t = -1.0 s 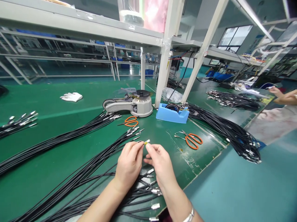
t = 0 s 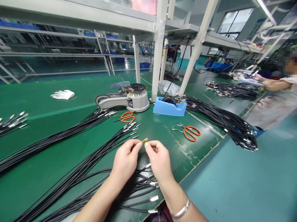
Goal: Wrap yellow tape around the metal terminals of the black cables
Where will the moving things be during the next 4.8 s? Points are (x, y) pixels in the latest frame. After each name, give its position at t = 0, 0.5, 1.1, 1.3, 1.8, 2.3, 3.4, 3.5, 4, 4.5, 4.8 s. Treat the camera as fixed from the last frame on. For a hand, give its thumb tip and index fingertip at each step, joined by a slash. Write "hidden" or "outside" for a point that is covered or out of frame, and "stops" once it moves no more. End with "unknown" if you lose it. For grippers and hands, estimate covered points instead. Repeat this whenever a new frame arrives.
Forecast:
black cable with metal terminal: (146, 140) (146, 140) (145, 139) (145, 139) (144, 139) (145, 150) (156, 157) (156, 158) (156, 162) (159, 163) (159, 165)
piece of yellow tape: (144, 142) (144, 141) (143, 141) (143, 141) (142, 142) (143, 152) (153, 158) (154, 158) (154, 162) (157, 164) (158, 165)
left hand: (142, 143)/(143, 147) (144, 142)/(143, 147) (144, 142)/(142, 147) (144, 143)/(141, 148) (143, 143)/(141, 150) (142, 154)/(140, 160) (154, 160)/(156, 164) (153, 161)/(155, 162) (138, 167)/(140, 161) (154, 167)/(153, 171) (159, 167)/(155, 171)
right hand: (146, 144)/(145, 146) (146, 143)/(145, 146) (145, 143)/(143, 146) (145, 143)/(144, 146) (145, 142)/(144, 145) (146, 151)/(147, 147) (157, 159)/(158, 162) (157, 157)/(159, 162) (159, 160)/(161, 165) (160, 163)/(163, 167) (161, 164)/(164, 168)

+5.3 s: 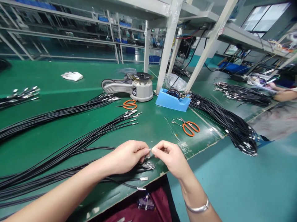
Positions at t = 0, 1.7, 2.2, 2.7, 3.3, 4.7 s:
black cable with metal terminal: (135, 123) (136, 130) hidden hidden (139, 135) (137, 136)
piece of yellow tape: hidden hidden hidden hidden (139, 139) (133, 138)
left hand: (150, 149)/(144, 161) (130, 129)/(135, 128) unknown
right hand: (153, 150)/(154, 154) (133, 120)/(137, 126) (149, 78)/(150, 81) (150, 73)/(148, 75) (141, 142)/(139, 139) (136, 146)/(134, 139)

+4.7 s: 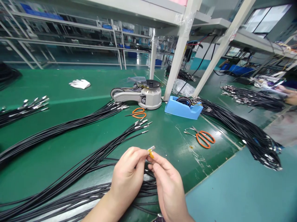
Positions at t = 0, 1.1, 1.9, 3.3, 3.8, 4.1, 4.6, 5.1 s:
black cable with metal terminal: (151, 149) (151, 148) (151, 150) (151, 160) (156, 162) (159, 164) stops
piece of yellow tape: (151, 154) (149, 150) (149, 152) (148, 163) (154, 163) (156, 164) (158, 165) (159, 165)
left hand: (145, 155)/(152, 155) (144, 154)/(147, 153) (147, 154)/(148, 160) (148, 163)/(143, 173) (154, 162)/(150, 173) (158, 163)/(157, 176) (140, 160)/(142, 156) (157, 166)/(154, 176)
right hand: (155, 164)/(151, 154) (161, 162)/(156, 154) (152, 155)/(150, 157) (151, 162)/(149, 155) (157, 158)/(157, 162) (160, 162)/(158, 165) (163, 165)/(164, 169) (164, 165)/(165, 168)

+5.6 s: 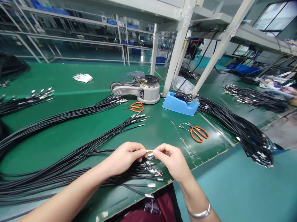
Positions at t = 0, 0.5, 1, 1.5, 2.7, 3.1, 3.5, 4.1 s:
left hand: (147, 151)/(145, 160) (149, 152)/(144, 163) (150, 152)/(149, 161) (138, 126)/(140, 129) (138, 131)/(142, 133) (138, 132)/(143, 131) (137, 133)/(142, 131) (140, 133)/(143, 134)
right hand: (154, 152)/(155, 156) (154, 153)/(154, 157) (153, 156)/(155, 160) (156, 130)/(155, 136) (143, 127)/(144, 131) (146, 129)/(145, 129) (145, 129)/(146, 132) (145, 127)/(147, 133)

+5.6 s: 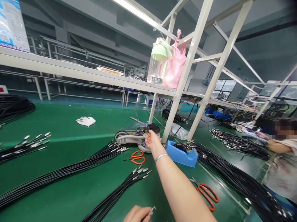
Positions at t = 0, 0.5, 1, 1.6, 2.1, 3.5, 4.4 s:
piece of yellow tape: hidden hidden hidden (159, 218) (156, 216) (155, 212) (155, 213)
right hand: (150, 131)/(148, 133) (150, 132)/(149, 133) (149, 129)/(149, 130) (161, 221)/outside (159, 218)/outside (158, 218)/outside (158, 218)/outside

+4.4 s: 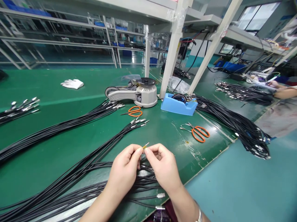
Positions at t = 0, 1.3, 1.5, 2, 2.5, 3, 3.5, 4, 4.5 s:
black cable with metal terminal: (146, 146) (143, 167) (147, 155) (154, 156) (158, 160) (159, 159) (157, 158) (157, 154) (159, 155)
piece of yellow tape: (144, 147) (140, 168) (145, 157) (150, 159) (155, 161) (156, 160) (155, 158) (155, 155) (157, 155)
left hand: (143, 149)/(143, 158) (138, 169)/(135, 180) (144, 158)/(143, 169) (154, 158)/(155, 167) (154, 162)/(160, 162) (153, 164)/(160, 158) (145, 155)/(151, 144) (136, 159)/(139, 163) (142, 158)/(139, 164)
right hand: (147, 150)/(146, 153) (145, 167)/(139, 167) (150, 160)/(144, 155) (155, 156)/(156, 159) (161, 162)/(160, 160) (161, 159)/(161, 163) (159, 156)/(160, 162) (159, 155)/(160, 157) (163, 156)/(162, 157)

